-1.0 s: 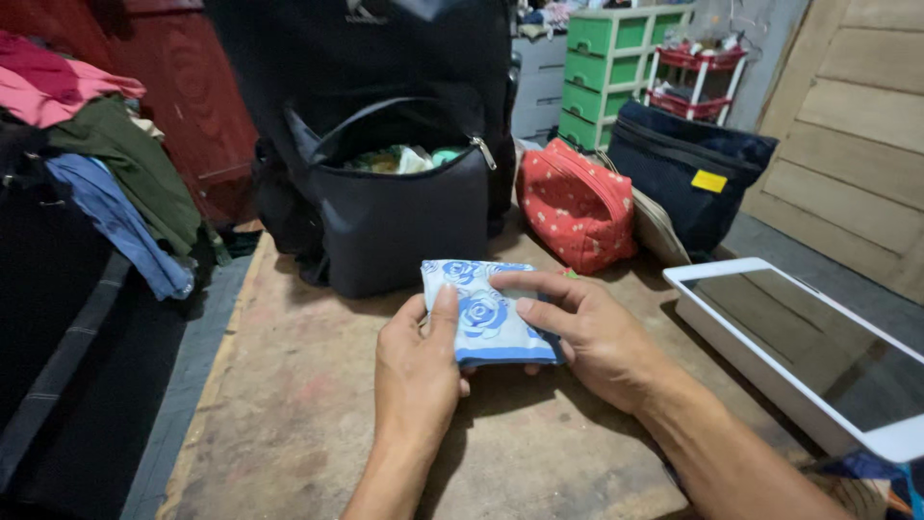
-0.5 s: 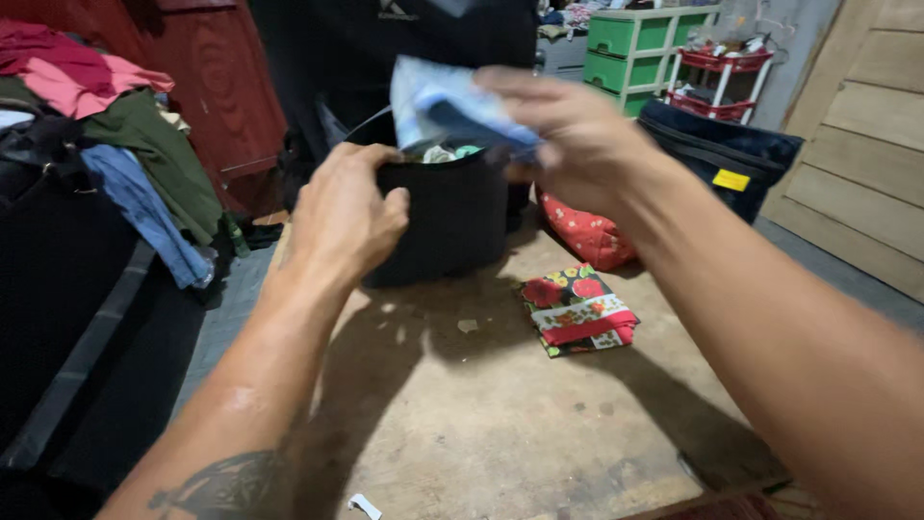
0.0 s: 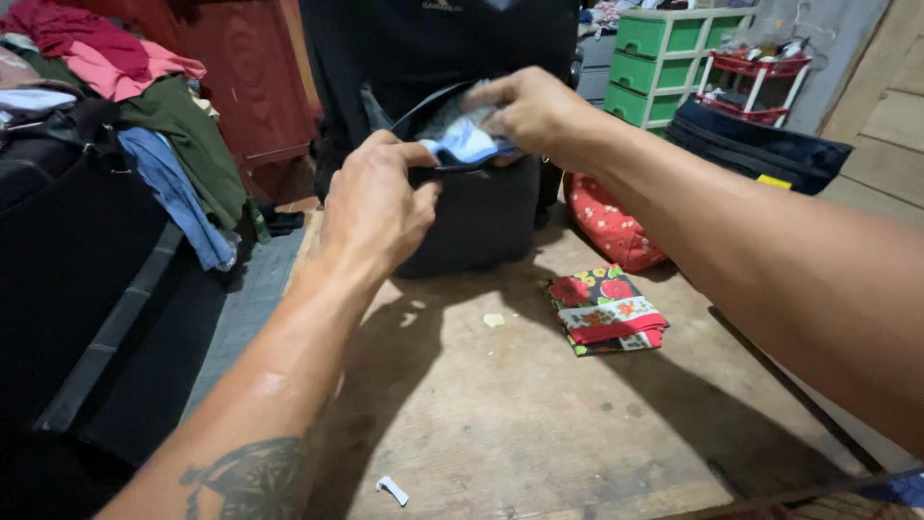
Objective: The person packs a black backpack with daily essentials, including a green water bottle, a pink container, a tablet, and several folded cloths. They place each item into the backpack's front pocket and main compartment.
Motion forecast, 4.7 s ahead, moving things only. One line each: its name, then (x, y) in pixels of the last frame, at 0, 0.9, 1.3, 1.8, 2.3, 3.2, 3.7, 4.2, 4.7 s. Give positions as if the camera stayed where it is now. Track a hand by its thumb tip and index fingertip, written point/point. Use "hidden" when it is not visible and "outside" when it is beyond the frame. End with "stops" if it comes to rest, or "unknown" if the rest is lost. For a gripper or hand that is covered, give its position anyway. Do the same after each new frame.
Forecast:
blue and white rose-print cloth: (465, 140) (465, 151) (444, 151) (417, 150) hidden hidden (475, 146) stops
red and black floral cloth: (606, 309) (606, 309) (606, 309) (606, 309) (606, 309) (606, 309) (606, 309) (606, 309) (571, 292)
left hand: (434, 186)/(429, 163) (455, 110)/(440, 138) (477, 155)/(417, 178) (385, 154)/(396, 129) (380, 162)/(397, 151) (387, 162)/(404, 149) (386, 160)/(407, 147) (542, 273)/(547, 256) (554, 283)/(554, 238)
right hand: (473, 125)/(452, 110) (472, 146)/(455, 140) (475, 144)/(453, 124) (426, 152)/(410, 133) (430, 159)/(417, 154) (435, 162)/(422, 149) (487, 122)/(477, 115) (614, 301)/(616, 277) (624, 250)/(610, 250)

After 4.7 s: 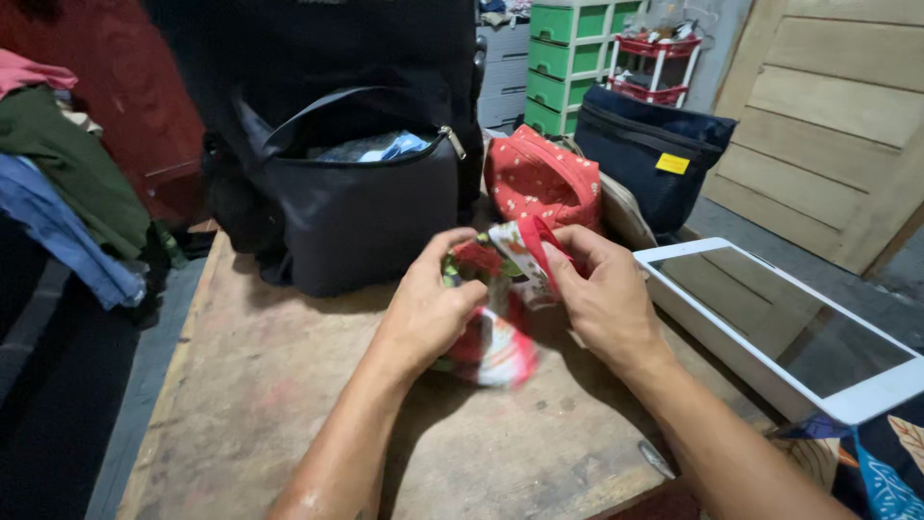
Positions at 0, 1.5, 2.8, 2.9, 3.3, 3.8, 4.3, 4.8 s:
red and black floral cloth: (498, 296) (494, 297) (466, 309) (469, 309) (478, 308) (467, 359) (470, 327) (494, 344)
left hand: (482, 287)/(479, 241) (477, 254)/(503, 270) (437, 282)/(458, 291) (438, 282)/(460, 291) (440, 287)/(472, 279) (446, 294)/(444, 302) (439, 263)/(470, 281) (466, 295)/(466, 281)
right hand: (545, 248)/(533, 249) (495, 256)/(473, 267) (434, 314)/(466, 313) (434, 324)/(465, 317) (462, 292)/(465, 313) (440, 274)/(459, 294) (454, 263)/(463, 289) (450, 239)/(465, 244)

